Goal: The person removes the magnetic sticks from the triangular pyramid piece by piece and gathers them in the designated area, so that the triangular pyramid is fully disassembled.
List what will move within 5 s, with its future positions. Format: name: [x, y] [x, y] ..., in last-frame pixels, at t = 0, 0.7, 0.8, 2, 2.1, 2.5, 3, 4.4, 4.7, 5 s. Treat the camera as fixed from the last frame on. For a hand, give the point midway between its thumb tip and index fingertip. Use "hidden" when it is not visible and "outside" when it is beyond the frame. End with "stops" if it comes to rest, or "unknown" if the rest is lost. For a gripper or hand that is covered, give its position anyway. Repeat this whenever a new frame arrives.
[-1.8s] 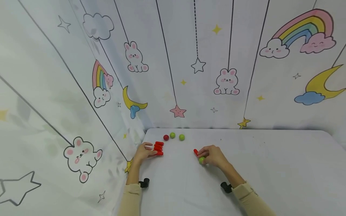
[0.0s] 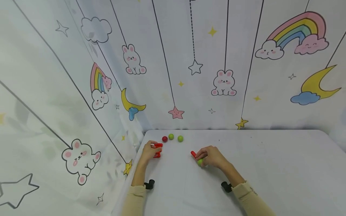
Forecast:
red magnetic stick: [194, 155] [193, 160] [193, 160] [193, 163] [193, 163] [192, 162] [193, 163] [182, 159] [175, 159] [167, 158]
left hand: [160, 147] [175, 150] [177, 150] [190, 157] [189, 157] [189, 157] [190, 158] [179, 154] [171, 153] [163, 153]

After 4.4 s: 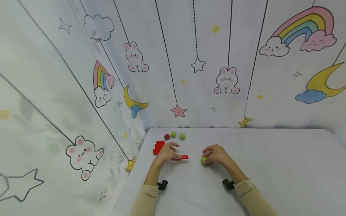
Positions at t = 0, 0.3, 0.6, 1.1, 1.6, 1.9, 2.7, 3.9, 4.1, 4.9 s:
red magnetic stick: [184, 157] [177, 156] [169, 155] [162, 156] [159, 156] [158, 156] [158, 157] [158, 157] [158, 157] hidden
green magnetic ball: [204, 160] [204, 160] [204, 160] [204, 160] [203, 160] [204, 160] [203, 160] [196, 142] [193, 140] [189, 137]
left hand: [181, 152] [173, 151] [165, 150] [158, 151] [154, 152] [153, 153] [152, 151] [165, 145] [166, 145] [169, 147]
right hand: [204, 158] [205, 159] [205, 159] [205, 159] [205, 159] [205, 159] [204, 158] [196, 140] [192, 138] [189, 136]

